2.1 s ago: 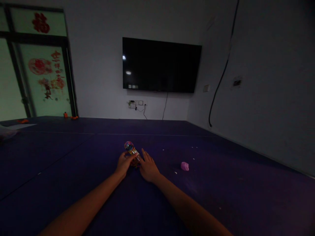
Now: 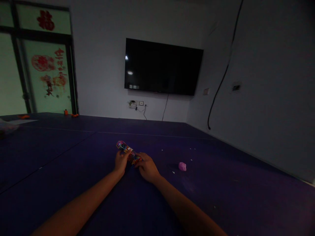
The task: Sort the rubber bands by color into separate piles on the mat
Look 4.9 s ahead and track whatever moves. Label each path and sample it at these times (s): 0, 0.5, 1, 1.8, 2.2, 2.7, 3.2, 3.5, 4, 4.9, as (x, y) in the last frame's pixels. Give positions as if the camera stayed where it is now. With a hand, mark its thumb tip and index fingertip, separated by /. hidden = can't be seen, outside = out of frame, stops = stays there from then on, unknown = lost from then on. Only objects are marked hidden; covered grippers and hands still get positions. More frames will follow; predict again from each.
clear plastic bottle: (124, 148) (123, 148) (123, 148) (132, 148) (130, 148) (126, 147) (126, 147) stops
left hand: (131, 150)/(128, 150) (130, 149)/(127, 150) (130, 149)/(127, 150) (137, 153)/(132, 150) (137, 153)/(131, 149) (133, 151)/(127, 149) (132, 150)/(127, 148) (132, 150)/(127, 149) (134, 150)/(130, 149) (135, 152)/(129, 149)
right hand: (141, 169)/(133, 169) (140, 171)/(130, 166) (142, 164)/(138, 166) (139, 168)/(135, 153) (139, 168)/(135, 156) (139, 167)/(134, 159) (144, 163)/(141, 163) (145, 164)/(139, 166) (141, 167)/(135, 153) (139, 168)/(134, 158)

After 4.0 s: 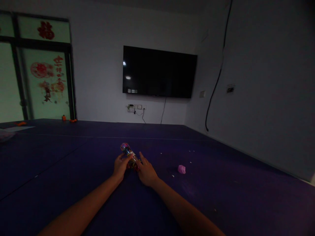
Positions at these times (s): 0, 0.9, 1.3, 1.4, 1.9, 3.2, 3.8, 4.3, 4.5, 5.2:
clear plastic bottle: (128, 151) (127, 151) (125, 150) (125, 150) (122, 151) (121, 151) (122, 151) (123, 151) (124, 151) (128, 151)
left hand: (133, 154)/(129, 153) (134, 156)/(128, 153) (132, 155)/(126, 151) (131, 154)/(125, 151) (129, 154)/(122, 151) (128, 154)/(123, 154) (128, 153)/(124, 154) (128, 152)/(125, 154) (129, 152)/(126, 153) (134, 155)/(128, 153)
right hand: (140, 172)/(134, 157) (138, 172)/(133, 162) (138, 172)/(133, 164) (138, 172)/(133, 165) (141, 169)/(133, 164) (144, 166)/(138, 168) (147, 164)/(142, 167) (140, 170)/(134, 159) (139, 171)/(133, 158) (137, 173)/(132, 160)

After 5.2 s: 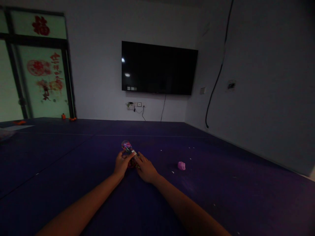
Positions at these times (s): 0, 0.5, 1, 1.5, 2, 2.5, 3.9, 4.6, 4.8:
clear plastic bottle: (128, 148) (123, 148) (123, 148) (122, 147) (123, 147) (133, 149) (123, 147) (130, 150) (130, 150)
left hand: (134, 153)/(128, 150) (129, 151)/(122, 149) (130, 152)/(123, 150) (128, 151)/(123, 148) (130, 150)/(126, 150) (138, 155)/(133, 151) (130, 150)/(126, 149) (134, 154)/(133, 155) (134, 154)/(133, 154)
right hand: (138, 170)/(133, 157) (140, 169)/(134, 160) (142, 158)/(141, 162) (135, 173)/(136, 162) (134, 171)/(132, 158) (133, 172)/(134, 155) (136, 162)/(135, 163) (133, 172)/(133, 156) (133, 172)/(133, 156)

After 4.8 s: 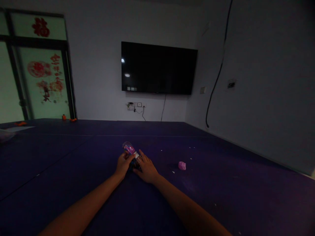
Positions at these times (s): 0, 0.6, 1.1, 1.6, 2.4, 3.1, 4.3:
clear plastic bottle: (130, 150) (123, 149) (125, 146) (125, 147) (133, 150) (124, 148) (125, 149)
left hand: (135, 154)/(133, 154) (128, 151)/(126, 152) (131, 151)/(125, 148) (131, 150)/(128, 151) (137, 154)/(134, 157) (129, 151)/(127, 151) (129, 149)/(129, 154)
right hand: (134, 172)/(134, 156) (135, 171)/(133, 162) (139, 160)/(138, 165) (138, 161)/(137, 163) (134, 172)/(135, 156) (139, 159)/(137, 163) (135, 167)/(133, 157)

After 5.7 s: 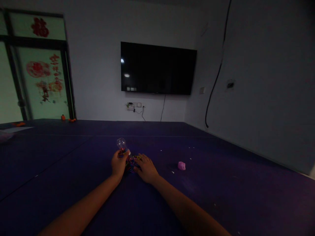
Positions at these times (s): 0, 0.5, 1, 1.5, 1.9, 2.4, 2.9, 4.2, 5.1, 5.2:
clear plastic bottle: (123, 147) (127, 148) (124, 146) (130, 149) (128, 149) (124, 147) (129, 149) (155, 149) (153, 155) (154, 155)
bunch of colorful rubber bands: (133, 163) (133, 164) (133, 163) (133, 163) (133, 164) (133, 164) (137, 162) (140, 164) stops
left hand: (129, 150)/(125, 150) (131, 151)/(125, 148) (129, 150)/(126, 148) (133, 152)/(132, 156) (132, 151)/(131, 154) (128, 150)/(126, 151) (135, 153)/(129, 149) (138, 156)/(135, 151) (137, 156)/(137, 154) (137, 156)/(137, 153)
right hand: (135, 168)/(133, 160) (137, 166)/(134, 161) (136, 167)/(134, 156) (134, 171)/(132, 156) (135, 171)/(133, 157) (136, 169)/(132, 159) (139, 163)/(139, 149) (163, 150)/(161, 150) (155, 159)/(153, 152) (156, 158)/(155, 152)

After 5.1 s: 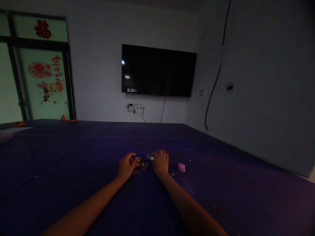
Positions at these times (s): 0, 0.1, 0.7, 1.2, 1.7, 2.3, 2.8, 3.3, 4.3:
clear plastic bottle: (153, 157) (154, 157) (163, 150) stops
bunch of colorful rubber bands: (139, 166) (139, 166) (139, 166) (139, 166) (139, 166) (132, 163) (132, 164) (133, 161) (133, 164)
left hand: (137, 158)/(137, 155) (137, 158)/(136, 155) (137, 158)/(136, 155) (137, 158)/(136, 154) (136, 157)/(136, 157) (123, 159)/(124, 175) (112, 156)/(125, 168) (115, 158)/(127, 172) (129, 165)/(131, 175)
right hand: (155, 160)/(153, 154) (155, 160)/(155, 154) (162, 153)/(166, 148) (162, 154)/(172, 147) (154, 153)/(156, 146) (135, 164)/(132, 176) (138, 162)/(133, 174) (138, 163)/(132, 175) (144, 166)/(144, 170)

